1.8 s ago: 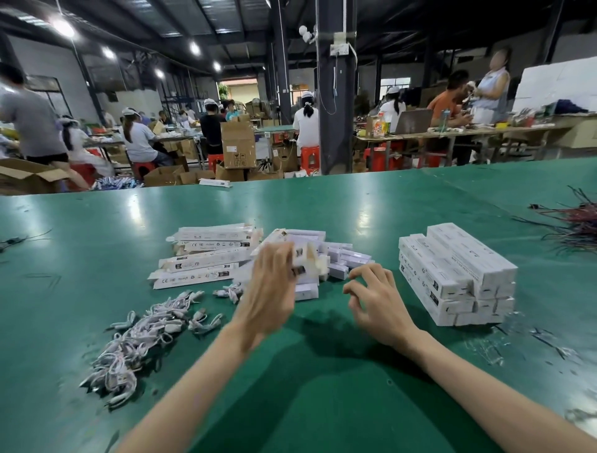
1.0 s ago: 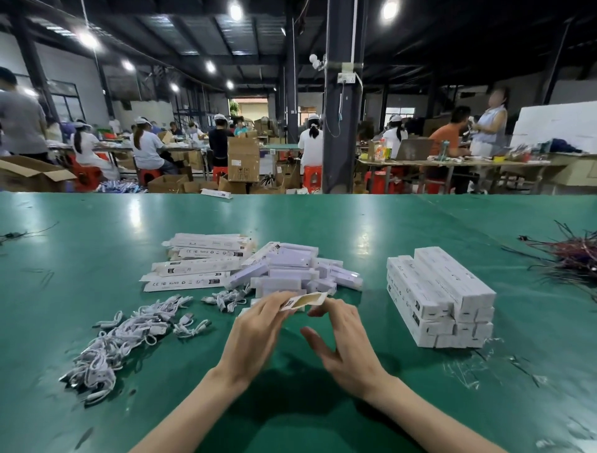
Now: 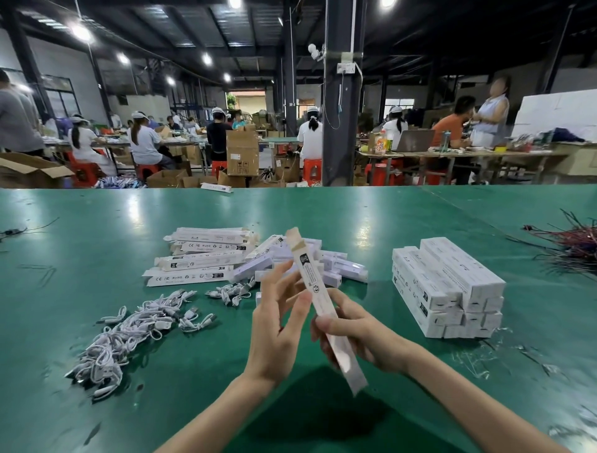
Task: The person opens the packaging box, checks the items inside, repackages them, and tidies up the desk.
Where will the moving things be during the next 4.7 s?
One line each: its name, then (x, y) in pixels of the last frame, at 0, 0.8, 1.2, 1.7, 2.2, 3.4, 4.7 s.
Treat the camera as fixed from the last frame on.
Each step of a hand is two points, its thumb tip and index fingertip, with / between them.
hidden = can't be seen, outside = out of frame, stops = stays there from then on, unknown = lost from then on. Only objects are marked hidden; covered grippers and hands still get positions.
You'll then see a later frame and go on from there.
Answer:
long white lamp carton: (326, 311) (349, 353) (359, 366) (367, 373) (367, 375) (330, 344) (282, 296)
white bar lamp: (265, 297) (265, 297) (265, 297) (265, 297) (265, 297) (265, 297) (296, 312)
left hand: (309, 291)/(296, 263) (310, 301)/(307, 291) (301, 293)/(308, 299) (310, 299)/(310, 301) (312, 309)/(298, 314) (352, 346)/(350, 311) (287, 289)/(292, 291)
right hand: (314, 326)/(305, 299) (309, 322)/(311, 280) (316, 332)/(309, 293) (315, 332)/(308, 302) (312, 340)/(310, 291) (324, 301)/(317, 316) (292, 314)/(296, 310)

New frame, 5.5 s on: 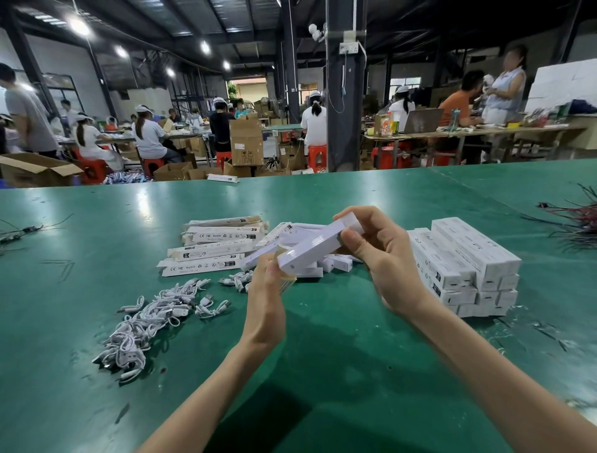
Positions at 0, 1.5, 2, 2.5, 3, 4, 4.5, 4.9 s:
long white lamp carton: (280, 274) (284, 276) (296, 270) (298, 268) (320, 287) (332, 277) (322, 288) (329, 284)
white bar lamp: (320, 244) (312, 252) (305, 269) hidden hidden hidden hidden hidden
left hand: (274, 254)/(297, 256) (273, 259)/(292, 265) (288, 256)/(310, 265) (302, 264)/(317, 254) (318, 292)/(316, 275) (300, 286)/(307, 286) (245, 285)/(240, 279) (252, 280)/(250, 276)
right hand: (337, 231)/(335, 222) (326, 247)/(329, 225) (299, 274)/(301, 264) (304, 290)/(305, 281) (312, 252)/(313, 244) (319, 285)/(319, 272) (307, 297)/(310, 281) (315, 295)/(320, 278)

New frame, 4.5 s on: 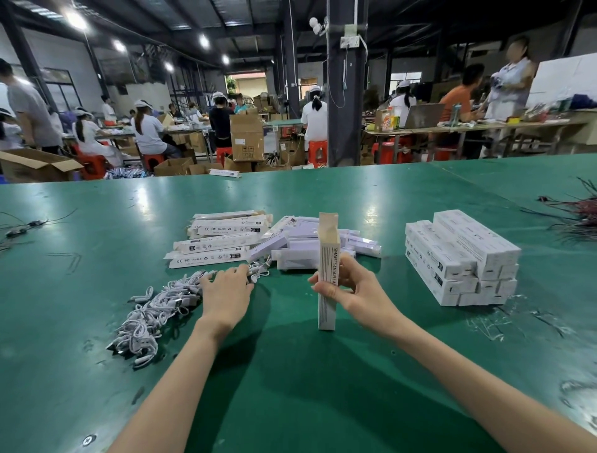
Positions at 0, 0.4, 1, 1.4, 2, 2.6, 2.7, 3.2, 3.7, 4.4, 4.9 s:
long white lamp carton: (328, 276) (336, 273) (347, 264) (357, 259) (356, 265) (347, 273) (343, 274) (339, 269) (351, 302) (361, 311) (362, 312)
coiled white USB cable: (252, 271) (256, 270) (285, 266) (296, 272) (318, 266) (325, 267) hidden hidden hidden hidden hidden
left hand: (252, 276)/(246, 270) (259, 270)/(257, 266) (293, 267)/(298, 269) (303, 268)/(315, 267) (321, 271)/(319, 259) (323, 277)/(317, 270) (321, 278)/(321, 272) (317, 268)/(322, 258) (319, 263)/(320, 248) (316, 259)/(321, 255) (316, 263)/(318, 268)
right hand: (314, 285)/(317, 270) (322, 284)/(326, 268) (338, 282)/(339, 265) (351, 277)/(353, 262) (348, 277)/(346, 257) (349, 282)/(341, 265) (349, 282)/(340, 266) (337, 284)/(333, 263) (330, 299)/(322, 244) (321, 292)/(322, 256) (322, 295)/(316, 247)

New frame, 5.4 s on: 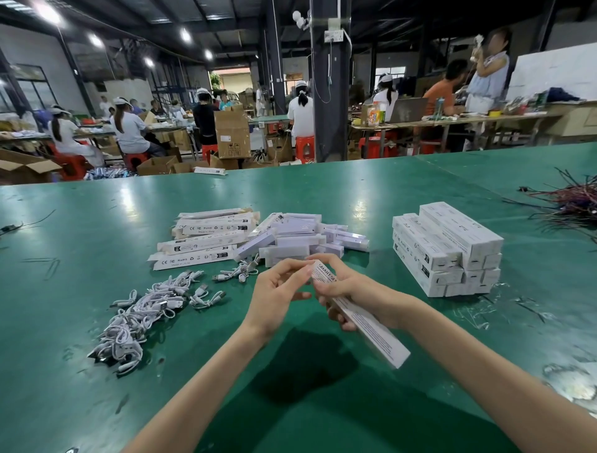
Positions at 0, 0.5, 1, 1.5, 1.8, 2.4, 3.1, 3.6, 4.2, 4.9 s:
long white lamp carton: (360, 314) (384, 208) (433, 222) stops
long white lamp carton: (201, 242) (201, 242) (201, 242) (201, 242) (201, 242) (205, 238) (189, 205) (319, 257) (312, 268) (306, 249)
left hand: (308, 270)/(317, 265) (288, 263)/(293, 257) (292, 267)/(299, 262) (293, 269)/(298, 262) (246, 240)/(248, 232) (194, 247)/(199, 234) (176, 217)/(177, 205) (299, 264)/(302, 264) (312, 281)/(309, 251) (299, 255)/(295, 236)
right hand: (308, 284)/(302, 263) (393, 196)/(418, 168) (434, 236)/(439, 225) (434, 240)/(468, 221) (433, 241)/(467, 220) (435, 236)/(468, 220) (389, 227)/(385, 218) (316, 268)/(317, 257) (309, 278)/(315, 261) (312, 280)/(309, 248)

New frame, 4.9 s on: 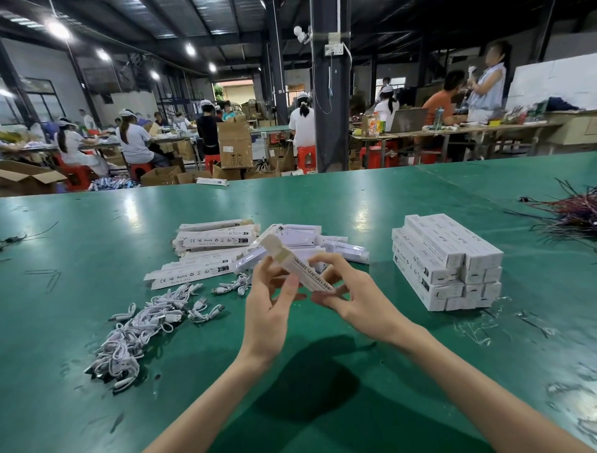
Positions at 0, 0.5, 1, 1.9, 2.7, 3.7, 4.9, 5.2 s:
long white lamp carton: (300, 269) (315, 274) (344, 310) (363, 332) (362, 339) (357, 346) (274, 293) (272, 281)
white bar lamp: (283, 264) (283, 264) (283, 264) (283, 264) (283, 264) (283, 264) (292, 256) (352, 238)
left hand: (297, 271)/(292, 251) (298, 273)/(278, 255) (298, 273)/(306, 267) (312, 278)/(308, 281) (311, 288)/(305, 291) (329, 331)/(337, 272) (306, 290)/(298, 290) (290, 281)/(299, 291)
right hand: (310, 295)/(306, 263) (316, 287)/(314, 249) (314, 291)/(307, 260) (315, 296)/(316, 277) (309, 304)/(305, 275) (323, 285)/(317, 280) (299, 257)/(307, 250) (365, 225)/(368, 228)

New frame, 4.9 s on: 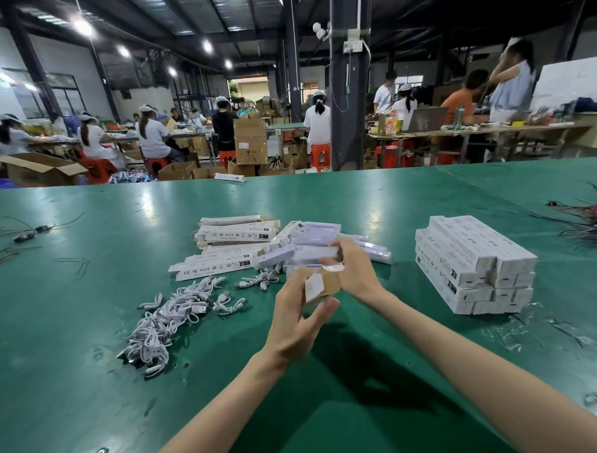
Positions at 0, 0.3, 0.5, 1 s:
long white lamp carton: (317, 288) (314, 275) (313, 273) (317, 280)
white bar lamp: (315, 253) (385, 237) (389, 245) (367, 260)
left hand: (337, 287)/(328, 286) (324, 278)/(328, 288) (315, 273)/(321, 279) (325, 273)/(326, 287)
right hand: (323, 255)/(330, 248) (398, 224)/(400, 227) (415, 231)/(411, 226) (374, 260)/(374, 233)

